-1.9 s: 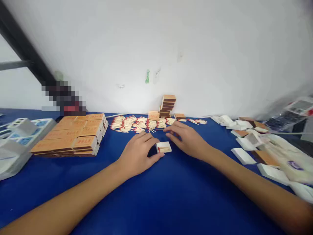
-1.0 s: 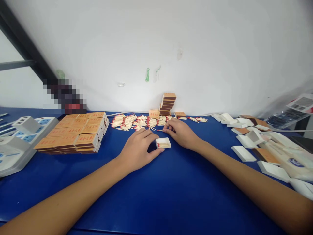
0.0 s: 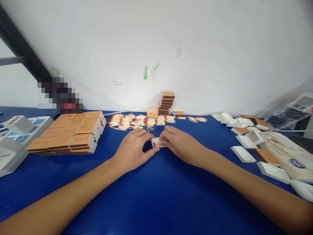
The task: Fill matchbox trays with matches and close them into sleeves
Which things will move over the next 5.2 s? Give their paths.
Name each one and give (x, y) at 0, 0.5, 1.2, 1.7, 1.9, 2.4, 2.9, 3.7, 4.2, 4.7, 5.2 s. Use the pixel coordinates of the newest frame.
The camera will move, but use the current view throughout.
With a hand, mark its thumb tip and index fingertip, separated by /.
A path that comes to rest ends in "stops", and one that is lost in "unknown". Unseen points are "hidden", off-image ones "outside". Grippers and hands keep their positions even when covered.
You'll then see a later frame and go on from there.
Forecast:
white matchbox tray: (157, 142) (159, 143) (161, 144) (160, 144) (161, 143) (161, 144) (162, 146) stops
red-tipped match: hidden hidden (192, 123) (192, 123) (192, 123) (186, 124) (162, 147) hidden hidden hidden hidden
left hand: (158, 147)/(155, 141) (158, 149)/(155, 142) (159, 149)/(157, 142) (159, 149)/(156, 142) (159, 150)/(156, 142) (159, 150)/(157, 141) (161, 151)/(159, 143) stops
right hand: (162, 140)/(162, 143) (194, 120)/(198, 121) (193, 116)/(197, 120) (194, 120)/(197, 123) (194, 122)/(196, 124) (186, 123)/(190, 127) (168, 142)/(167, 144) (174, 130)/(177, 133) (192, 121)/(195, 125) (182, 120)/(184, 122) (183, 120)/(184, 122)

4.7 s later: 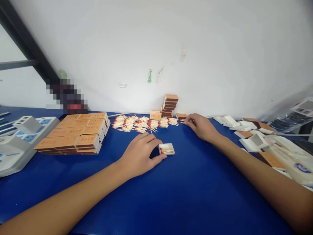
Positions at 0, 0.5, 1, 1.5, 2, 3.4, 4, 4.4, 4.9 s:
red-tipped match: (185, 122) (184, 122) (172, 137) hidden hidden hidden hidden hidden hidden
red-tipped match: hidden hidden hidden hidden hidden (186, 121) (184, 122) (181, 126) (165, 145)
right hand: (185, 122)/(187, 124) (186, 122)/(186, 124) (177, 134)/(177, 137) (182, 126)/(180, 125) (187, 123)/(184, 122) (189, 123)/(185, 120) (188, 123)/(186, 123) (185, 126)/(186, 129) (170, 144)/(171, 145)

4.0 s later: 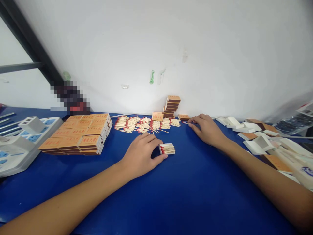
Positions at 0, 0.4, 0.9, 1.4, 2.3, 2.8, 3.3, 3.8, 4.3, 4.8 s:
red-tipped match: (186, 123) (184, 127) (168, 146) hidden hidden hidden hidden hidden hidden hidden
red-tipped match: hidden hidden hidden hidden (195, 122) (195, 122) (191, 124) (167, 148) hidden hidden
right hand: (190, 124)/(188, 124) (187, 127)/(189, 129) (173, 145)/(173, 146) (171, 147)/(172, 150) (197, 123)/(198, 125) (196, 123)/(197, 124) (192, 124)/(193, 126) (171, 146)/(170, 149) (209, 125)/(210, 126) (206, 125)/(210, 126)

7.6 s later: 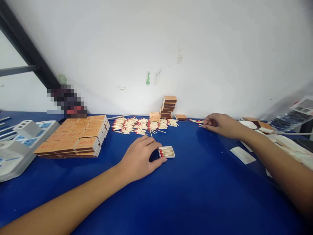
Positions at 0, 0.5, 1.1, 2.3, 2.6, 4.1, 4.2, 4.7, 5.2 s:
red-tipped match: hidden hidden hidden hidden (201, 123) (166, 151) stops
right hand: (203, 126)/(205, 127) (200, 125)/(204, 128) (201, 127)/(202, 127) (189, 126)/(190, 128) (202, 123)/(203, 124) (169, 150)/(170, 151) (172, 146)/(174, 148) (173, 151)/(177, 154) (172, 153)/(175, 156)

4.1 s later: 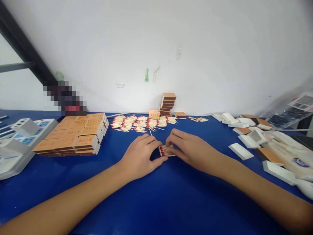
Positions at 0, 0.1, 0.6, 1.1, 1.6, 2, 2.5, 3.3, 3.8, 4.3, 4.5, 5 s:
red-tipped match: hidden hidden hidden hidden hidden hidden (193, 120) (194, 123) (191, 123) (166, 149) hidden hidden
right hand: (169, 147)/(170, 148) (171, 144)/(173, 145) (172, 148)/(177, 151) (171, 150)/(174, 153) (170, 149)/(172, 151) (186, 125)/(188, 127) (193, 120)/(197, 123) (195, 122)/(200, 125) (196, 122)/(197, 125) (171, 146)/(171, 149) (172, 144)/(172, 148) (190, 121)/(191, 123)

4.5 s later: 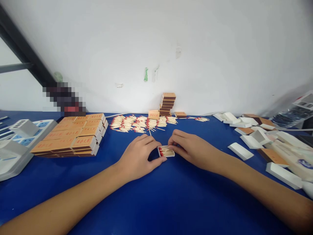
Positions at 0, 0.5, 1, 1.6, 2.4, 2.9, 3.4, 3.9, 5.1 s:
red-tipped match: hidden hidden (202, 121) (197, 122) (166, 148) hidden hidden hidden hidden
red-tipped match: hidden hidden hidden hidden hidden hidden (199, 120) (199, 121) (166, 149)
right hand: (171, 145)/(171, 149) (190, 121)/(191, 123) (204, 121)/(206, 123) (199, 122)/(201, 124) (170, 147)/(171, 149) (190, 123)/(191, 125) (200, 121)/(199, 120) (200, 120)/(201, 122) (171, 147)/(172, 151)

